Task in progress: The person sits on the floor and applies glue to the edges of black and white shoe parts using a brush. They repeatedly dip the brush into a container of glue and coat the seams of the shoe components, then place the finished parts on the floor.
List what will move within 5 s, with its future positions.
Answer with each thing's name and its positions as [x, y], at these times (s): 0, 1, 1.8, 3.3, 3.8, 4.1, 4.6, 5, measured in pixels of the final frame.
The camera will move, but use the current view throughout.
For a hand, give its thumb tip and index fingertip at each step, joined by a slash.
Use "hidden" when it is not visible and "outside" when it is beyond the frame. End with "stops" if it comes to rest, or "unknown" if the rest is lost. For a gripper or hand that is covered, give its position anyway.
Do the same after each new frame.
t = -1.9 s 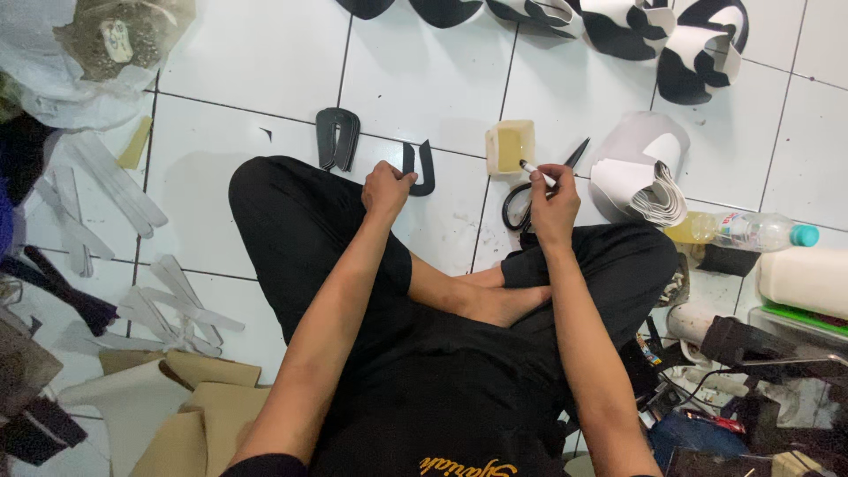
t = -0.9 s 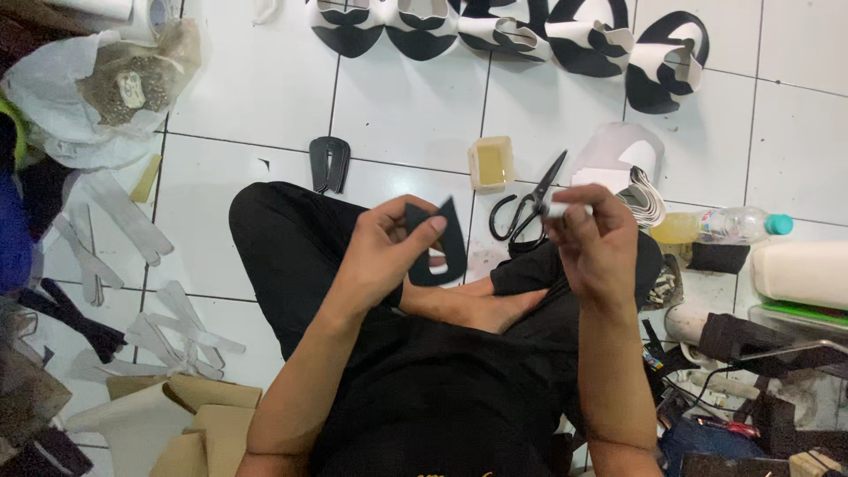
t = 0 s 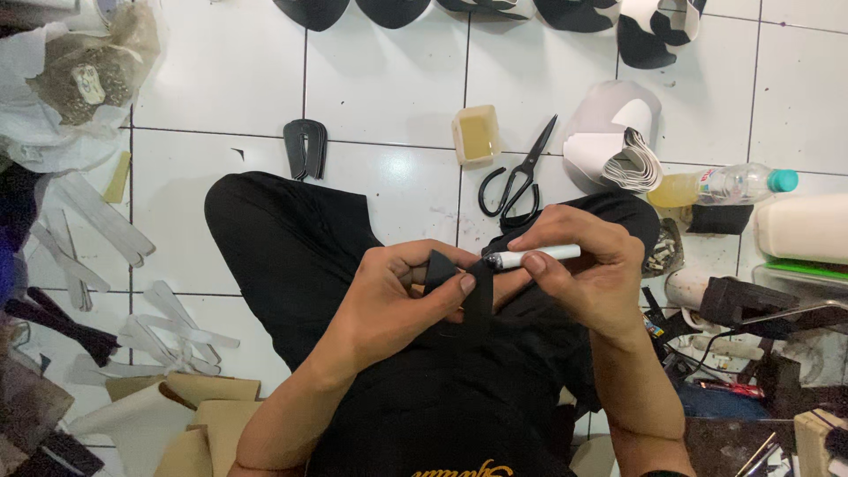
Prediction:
white-handled glue brush: [534, 256] [526, 279] [518, 282] [504, 265] [497, 261] [490, 235] [501, 231] [499, 229]
black U-shaped shoe piece: [462, 291] [460, 296] [449, 290] [434, 261] [418, 242] [416, 237] [424, 239] [424, 237]
left hand: [471, 288]/[480, 272] [465, 280]/[472, 268] [458, 293]/[462, 268] [444, 276]/[440, 272] [431, 250]/[422, 254] [426, 243]/[421, 235] [436, 247]/[428, 245] [436, 237]/[434, 228]
right hand: [525, 254]/[519, 253] [503, 286]/[499, 282] [501, 289]/[493, 285] [499, 277]/[485, 264] [497, 265]/[486, 252] [496, 263]/[486, 245] [511, 243]/[506, 227] [507, 251]/[501, 240]

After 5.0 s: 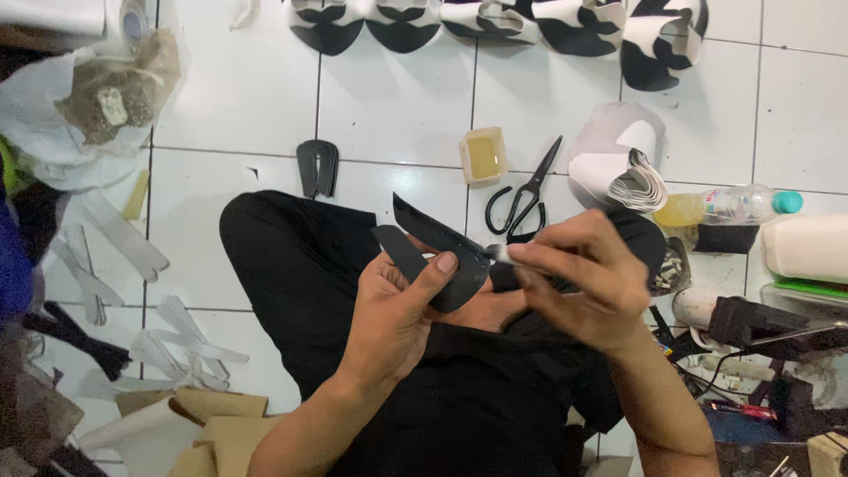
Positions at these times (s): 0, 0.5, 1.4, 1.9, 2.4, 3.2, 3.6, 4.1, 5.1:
white-handled glue brush: [511, 254] [501, 269] [485, 333] [530, 327] [533, 192] [504, 172] [506, 182] [499, 198] [503, 262]
black U-shaped shoe piece: [437, 260] [429, 247] [449, 226] [479, 266] [427, 260] [413, 260] [423, 260] [428, 261] [441, 302]
left hand: [449, 261]/[447, 251] [444, 252]/[440, 239] [444, 229]/[452, 225] [408, 263]/[420, 215] [440, 260]/[434, 265] [428, 258]/[421, 266] [437, 258]/[430, 267] [441, 260]/[431, 270] [471, 309]/[459, 312]
right hand: [519, 275]/[513, 265] [502, 284]/[493, 280] [479, 348]/[468, 329] [524, 340]/[510, 337] [523, 203]/[516, 196] [499, 183]/[501, 175] [508, 196]/[506, 191] [508, 206]/[502, 204] [495, 282]/[487, 267]

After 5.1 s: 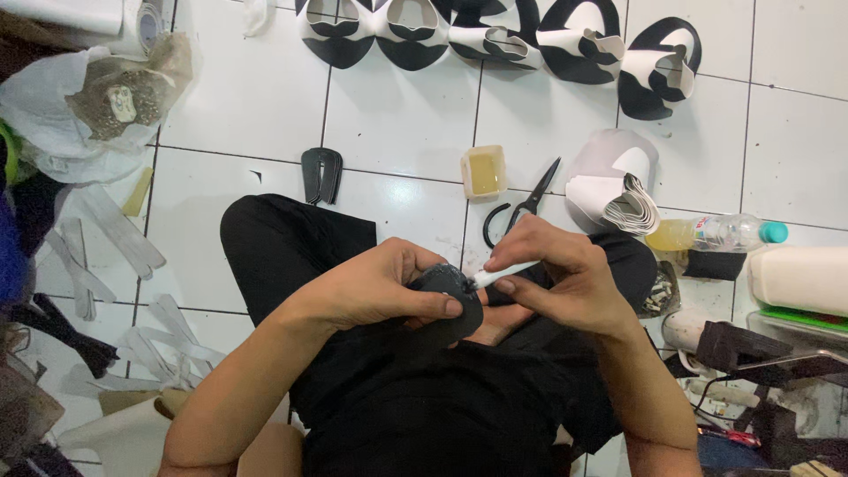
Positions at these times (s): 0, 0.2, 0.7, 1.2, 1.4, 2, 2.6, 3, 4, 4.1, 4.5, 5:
white-handled glue brush: [504, 272] [512, 274] [508, 274] [516, 263] [518, 274] [514, 273] [506, 275] [510, 328] [486, 265] [486, 284] [505, 283] [515, 277]
black U-shaped shoe piece: [441, 307] [439, 310] [444, 304] [446, 299] [446, 304] [437, 298] [436, 291] [428, 270] [435, 286] [434, 282] [434, 277] [439, 272]
left hand: [471, 315]/[459, 318] [469, 319]/[459, 320] [467, 307]/[458, 307] [468, 283]/[464, 280] [465, 288]/[463, 279] [452, 282]/[455, 275] [449, 271]/[449, 266] [436, 254]/[435, 250] [455, 289]/[453, 293] [455, 283]/[454, 289] [452, 274]/[450, 275] [464, 298]/[452, 283]
right hand: [495, 291]/[488, 275] [505, 289]/[503, 274] [500, 294]/[493, 282] [507, 277]/[505, 265] [510, 282]/[505, 270] [509, 280]/[505, 268] [495, 288]/[493, 275] [499, 341]/[493, 332] [492, 281]/[490, 276] [493, 289]/[490, 284] [498, 297]/[493, 288] [508, 283]/[502, 271]

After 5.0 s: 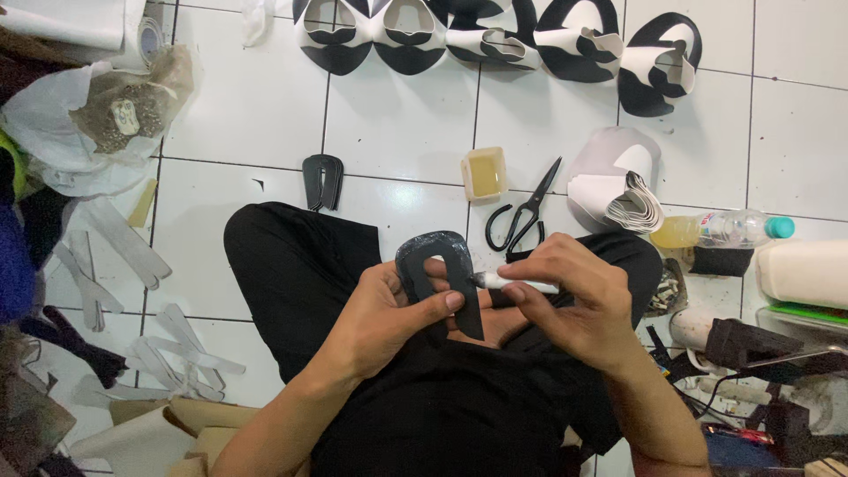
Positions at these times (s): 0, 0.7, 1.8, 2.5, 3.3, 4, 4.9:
white-handled glue brush: [514, 282] [492, 283] [495, 310] [546, 276] [539, 231] [490, 176] [506, 204]
black U-shaped shoe piece: [439, 278] [435, 270] [423, 263] [313, 145] [328, 117] stops
left hand: [464, 304]/[452, 288] [460, 289]/[454, 278] [448, 272]/[443, 264] [331, 151]/[325, 141] [333, 111]/[310, 105] [327, 179]/[301, 165] [308, 170]/[303, 171]
right hand: [507, 288]/[501, 277] [494, 301]/[489, 293] [504, 319]/[502, 313] [548, 280]/[543, 276] [532, 233]/[532, 228] [481, 183]/[485, 178] [501, 208]/[509, 206]

